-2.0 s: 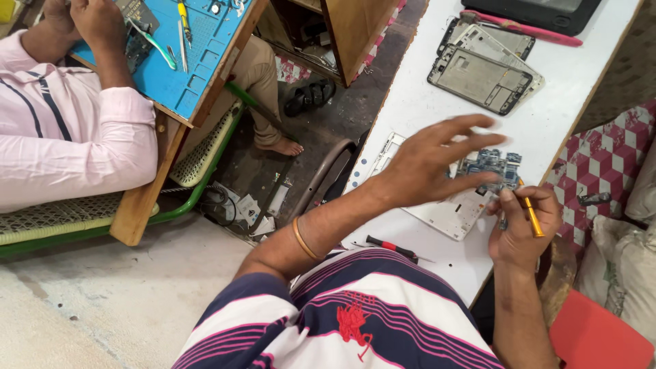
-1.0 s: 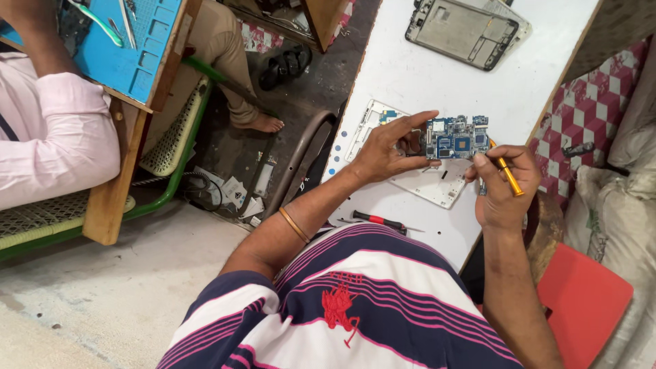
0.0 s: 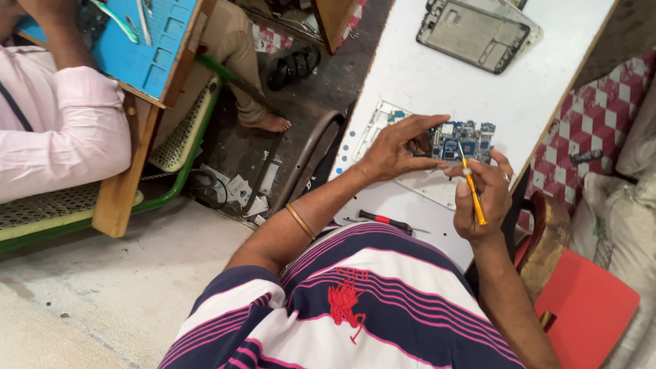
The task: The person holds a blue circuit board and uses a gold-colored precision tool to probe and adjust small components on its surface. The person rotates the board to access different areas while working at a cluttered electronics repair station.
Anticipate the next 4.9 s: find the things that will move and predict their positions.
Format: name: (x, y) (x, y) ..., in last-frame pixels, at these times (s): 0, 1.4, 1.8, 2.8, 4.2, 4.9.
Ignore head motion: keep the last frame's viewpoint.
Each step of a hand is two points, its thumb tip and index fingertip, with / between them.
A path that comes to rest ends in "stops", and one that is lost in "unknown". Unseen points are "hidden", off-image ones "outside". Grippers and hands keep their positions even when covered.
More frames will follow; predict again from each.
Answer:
gold precision screwdriver: (474, 195) (481, 179) (479, 177) (480, 175) (481, 176) (484, 179)
right hand: (463, 184)/(472, 163) (464, 164)/(463, 153) (462, 163)/(462, 151) (464, 164)/(463, 151) (464, 165)/(462, 153) (469, 166)/(464, 157)

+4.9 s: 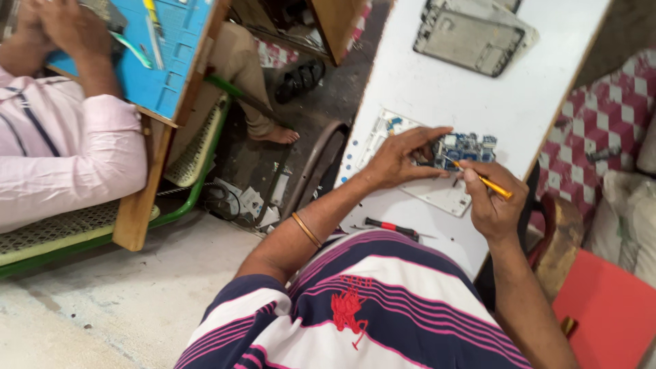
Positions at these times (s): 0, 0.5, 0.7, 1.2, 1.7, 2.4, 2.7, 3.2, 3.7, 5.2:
gold precision screwdriver: (487, 182) (485, 183) (482, 179) (523, 173) (519, 174) (543, 168) (542, 168) (541, 167) (501, 177) (475, 177)
left hand: (444, 179)/(451, 128) (445, 180)/(452, 129) (443, 181)/(451, 128) (443, 172)/(446, 120) (443, 172)/(443, 119) (443, 168)/(442, 117) (443, 169)/(443, 117) (443, 169)/(442, 118) (444, 171)/(444, 119) (443, 175)/(449, 126)
right hand: (470, 169)/(465, 161) (469, 170)/(463, 161) (468, 169)/(464, 159) (511, 160)/(508, 150) (508, 161)/(505, 151) (533, 154)/(533, 144) (532, 155)/(531, 145) (531, 154)/(530, 145) (487, 166)/(488, 154) (459, 167)/(462, 156)

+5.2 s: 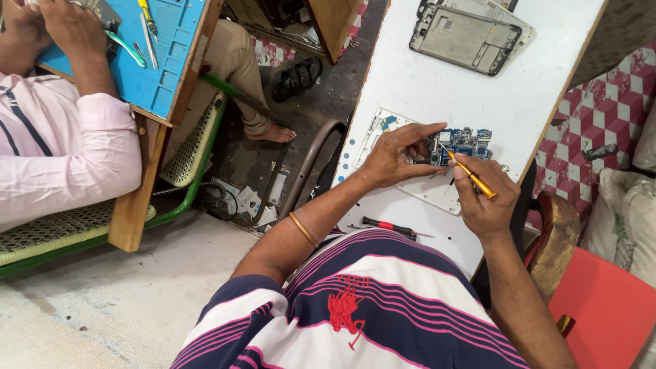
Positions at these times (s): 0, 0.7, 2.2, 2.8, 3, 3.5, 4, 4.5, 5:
gold precision screwdriver: (473, 176) (475, 178) (494, 176) (525, 167) (518, 169) (517, 169) (539, 162) (523, 165) (522, 166)
right hand: (456, 166)/(459, 155) (461, 167)/(459, 158) (481, 165)/(476, 158) (514, 155)/(511, 146) (506, 157)/(504, 148) (505, 157)/(504, 149) (530, 151)/(530, 142) (513, 155)/(510, 145) (511, 153)/(509, 145)

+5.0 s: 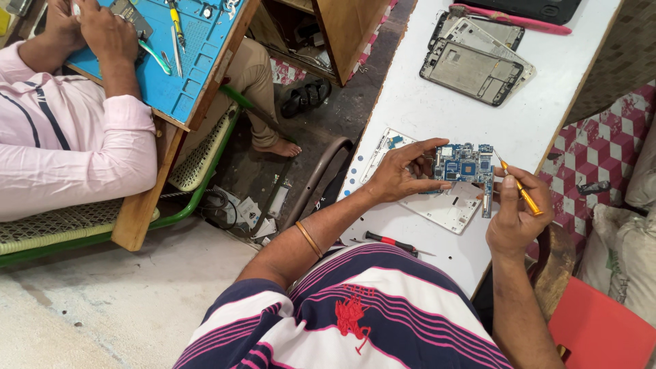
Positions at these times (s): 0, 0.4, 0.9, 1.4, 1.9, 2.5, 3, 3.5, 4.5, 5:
gold precision screwdriver: (522, 191) (521, 191) (520, 190) (482, 203) (480, 200) (477, 199) (477, 198) (477, 203) (527, 197) (521, 194)
right hand: (512, 178)/(510, 170) (511, 179)/(510, 172) (510, 178)/(510, 172) (470, 192)/(479, 182) (464, 189)/(469, 179) (462, 190)/(467, 180) (462, 188)/(465, 177) (463, 189)/(463, 182) (515, 181)/(512, 175) (508, 181)/(509, 174)

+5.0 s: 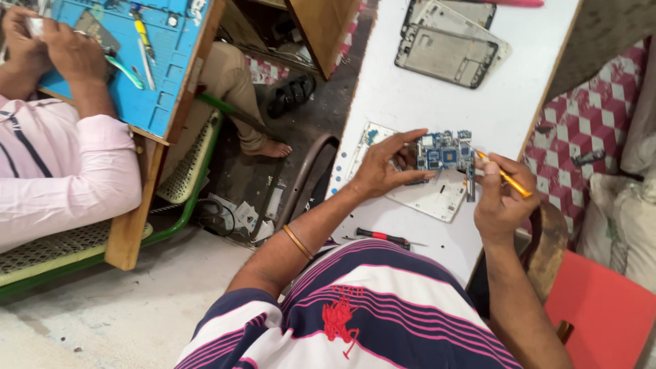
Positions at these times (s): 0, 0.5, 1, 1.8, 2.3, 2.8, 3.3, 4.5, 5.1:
gold precision screwdriver: (506, 176) (504, 171) (487, 178) (479, 185) (479, 187) (483, 187) (493, 185) stops
left hand: (428, 178)/(427, 129) (428, 176)/(426, 125) (419, 155)/(426, 131) (408, 146)/(418, 132) (409, 146)/(418, 137) (414, 143)/(422, 127) (421, 142)/(430, 134) stops
right hand: (492, 165)/(493, 157) (491, 161)/(488, 153) (471, 166)/(481, 158) (458, 170)/(471, 165) (457, 171)/(472, 166) (461, 171)/(475, 167) (474, 166)/(488, 163) stops

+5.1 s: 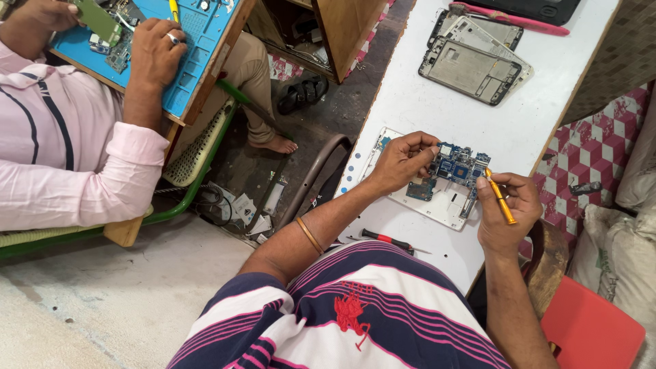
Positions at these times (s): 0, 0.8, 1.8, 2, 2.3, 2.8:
left hand: (435, 151)/(440, 149) (434, 150)/(439, 149) (442, 171)/(445, 143) (444, 179)/(445, 143) (445, 187)/(447, 140) (444, 189)/(446, 140)

